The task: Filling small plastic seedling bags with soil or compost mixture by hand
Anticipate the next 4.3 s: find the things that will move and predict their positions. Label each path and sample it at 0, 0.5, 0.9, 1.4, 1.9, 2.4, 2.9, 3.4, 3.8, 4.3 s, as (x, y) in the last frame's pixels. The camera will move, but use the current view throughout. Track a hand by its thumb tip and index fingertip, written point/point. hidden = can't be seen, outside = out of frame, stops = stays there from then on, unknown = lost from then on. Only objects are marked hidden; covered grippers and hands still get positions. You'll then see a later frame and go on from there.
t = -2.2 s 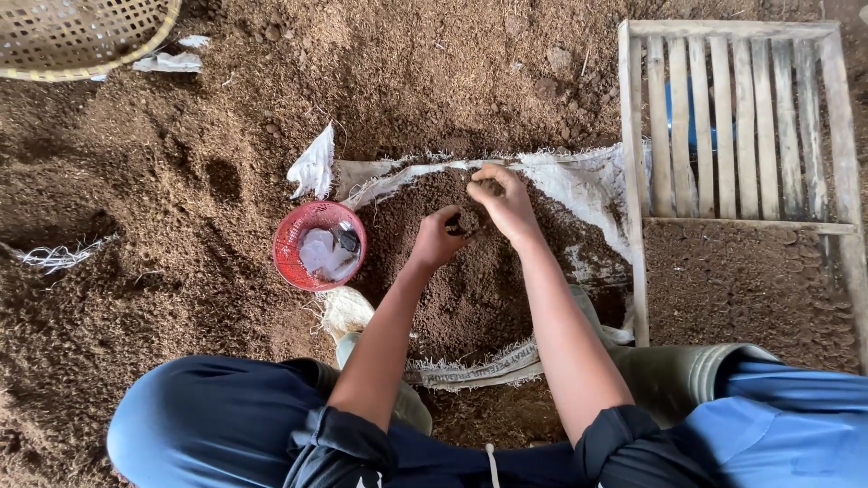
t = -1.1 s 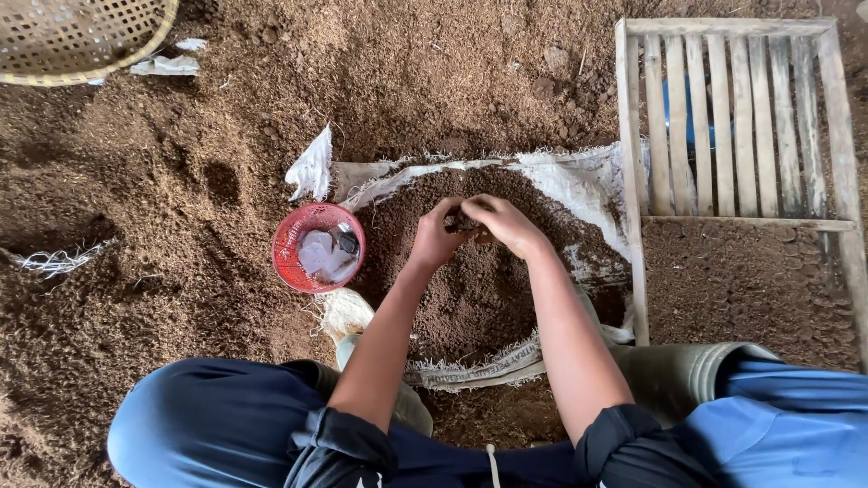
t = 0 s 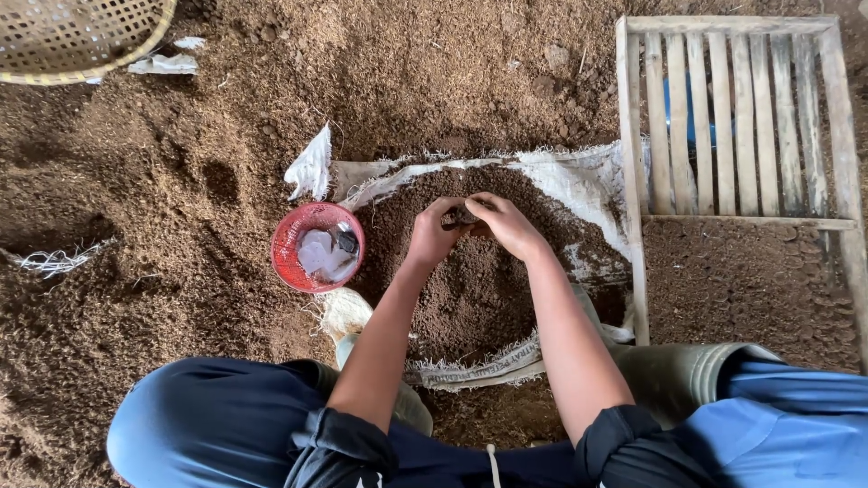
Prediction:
small soil-filled plastic seedling bag: (461, 217) (467, 208) (476, 202) (591, 98) (854, 238) (814, 309) (798, 303) hidden hidden hidden
left hand: (471, 221)/(464, 202) (465, 218)/(458, 199) (439, 198)/(448, 203) (494, 196)/(497, 190) (582, 216)/(592, 208) (618, 215)/(613, 205) (679, 251)/(691, 237) (696, 288)/(718, 279) (690, 290)/(710, 279) (671, 281)/(696, 269)
right hand: (469, 201)/(470, 200) (465, 224)/(466, 195) (468, 213)/(475, 193) (578, 118)/(592, 77) (828, 249)/(857, 229) (793, 317)/(811, 304) (795, 311)/(800, 297) (808, 288)/(791, 292) (802, 293)/(784, 299) (828, 297)/(806, 299)

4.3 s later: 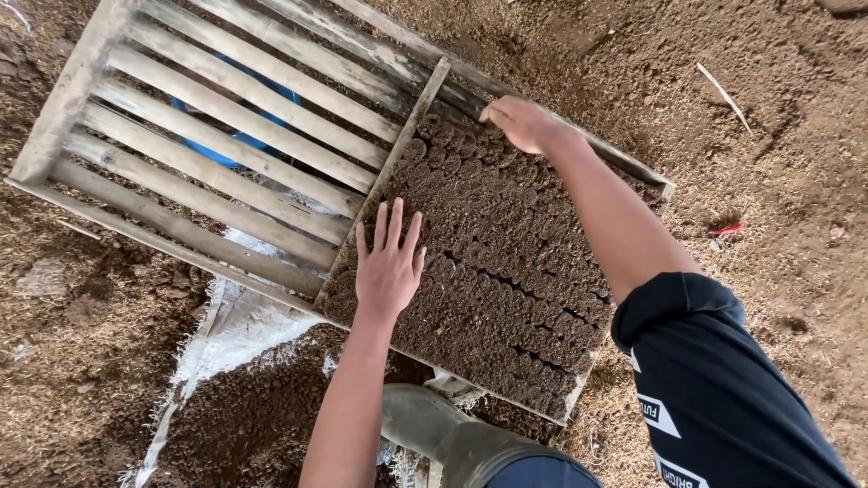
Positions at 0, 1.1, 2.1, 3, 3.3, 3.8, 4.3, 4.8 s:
left hand: (424, 248)/(421, 214) (357, 309)/(351, 311) outside outside outside outside outside outside
right hand: (490, 108)/(486, 117) (411, 124)/(426, 120) (280, 484)/(268, 471) outside outside outside outside outside

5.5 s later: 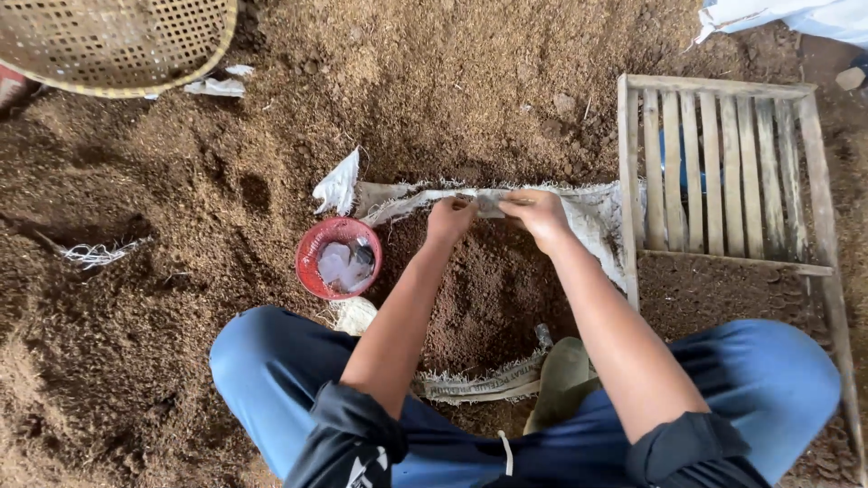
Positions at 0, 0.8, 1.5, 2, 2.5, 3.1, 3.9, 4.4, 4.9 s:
small clear plastic seedling bag: (487, 205) (505, 209) (505, 209) (496, 209) (496, 211) (489, 217) (481, 225) stops
left hand: (476, 207)/(468, 211) (506, 212)/(502, 206) (500, 212)/(497, 207) (486, 212)/(485, 205) (488, 211)/(489, 214) (482, 227)/(485, 220) (472, 229)/(476, 229) (471, 245)/(475, 238) (471, 234)/(478, 239)
right hand: (499, 203)/(508, 194) (503, 214)/(506, 206) (507, 211)/(512, 204) (504, 211)/(507, 208) (500, 208)/(504, 211) (494, 215)/(494, 218) (486, 230)/(486, 213) (493, 224)/(492, 233) (514, 150)/(507, 171)

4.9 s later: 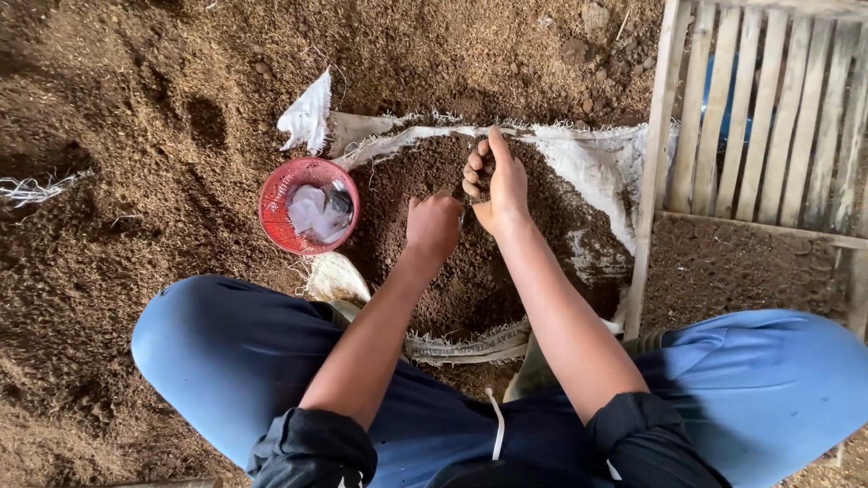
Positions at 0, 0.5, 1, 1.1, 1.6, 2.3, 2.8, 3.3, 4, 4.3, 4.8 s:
right hand: (496, 128)/(484, 155) (515, 125)/(502, 163) (463, 155)/(466, 162) (458, 188)/(476, 181) (450, 215)/(458, 208) (459, 263)/(464, 240) (500, 129)/(486, 159) (510, 123)/(495, 157) (451, 233)/(462, 207) (459, 278)/(452, 260) (498, 148)/(489, 173)

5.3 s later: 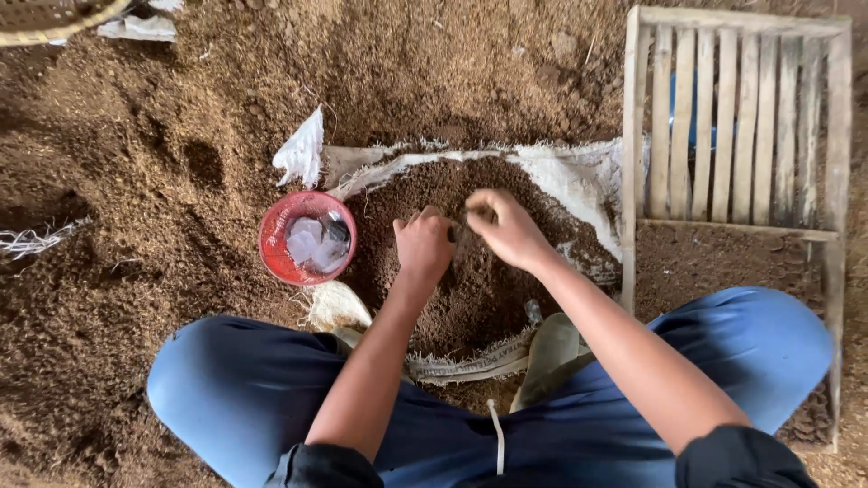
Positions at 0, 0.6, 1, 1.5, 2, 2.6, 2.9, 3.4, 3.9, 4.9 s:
small clear plastic seedling bag: (456, 236) (466, 236) (467, 233) stops
left hand: (451, 238)/(448, 236) (465, 244)/(464, 233) (462, 241)/(454, 223) (461, 232)/(458, 235) (466, 228)/(463, 232) (470, 227)/(465, 229) (466, 231)/(464, 229) (465, 230)/(461, 231) (472, 229)/(466, 221) (468, 230)/(464, 230)
right hand: (467, 212)/(468, 205) (471, 224)/(457, 222) (477, 221)/(463, 221) (471, 226)/(464, 219) (469, 224)/(466, 221) (473, 226)/(466, 220) (473, 230)/(467, 223) (473, 225)/(471, 217) (474, 230)/(469, 219) (474, 229)/(465, 221)

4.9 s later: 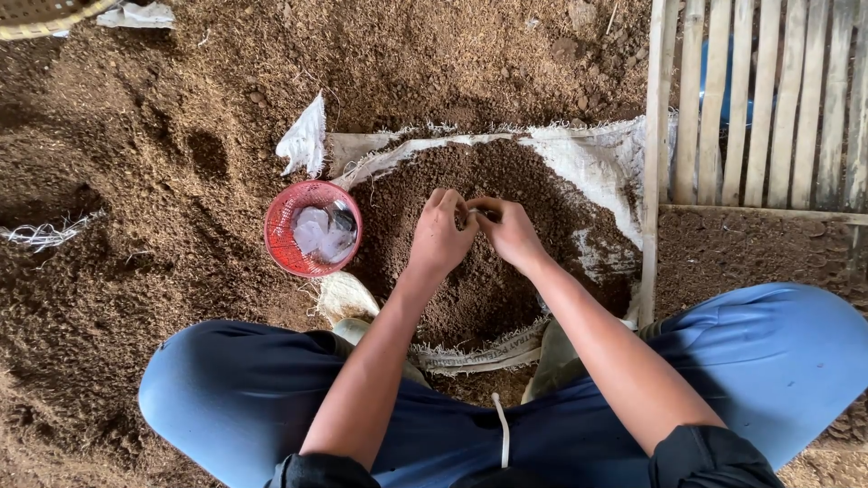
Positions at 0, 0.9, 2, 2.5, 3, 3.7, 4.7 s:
left hand: (467, 218)/(463, 218) (484, 224)/(466, 204) (482, 222)/(476, 200) stops
right hand: (473, 218)/(465, 209) (480, 206)/(478, 203) (468, 214)/(472, 212) (492, 213)/(497, 221) (477, 216)/(493, 205) (481, 205)/(492, 208) (486, 207)/(494, 206)

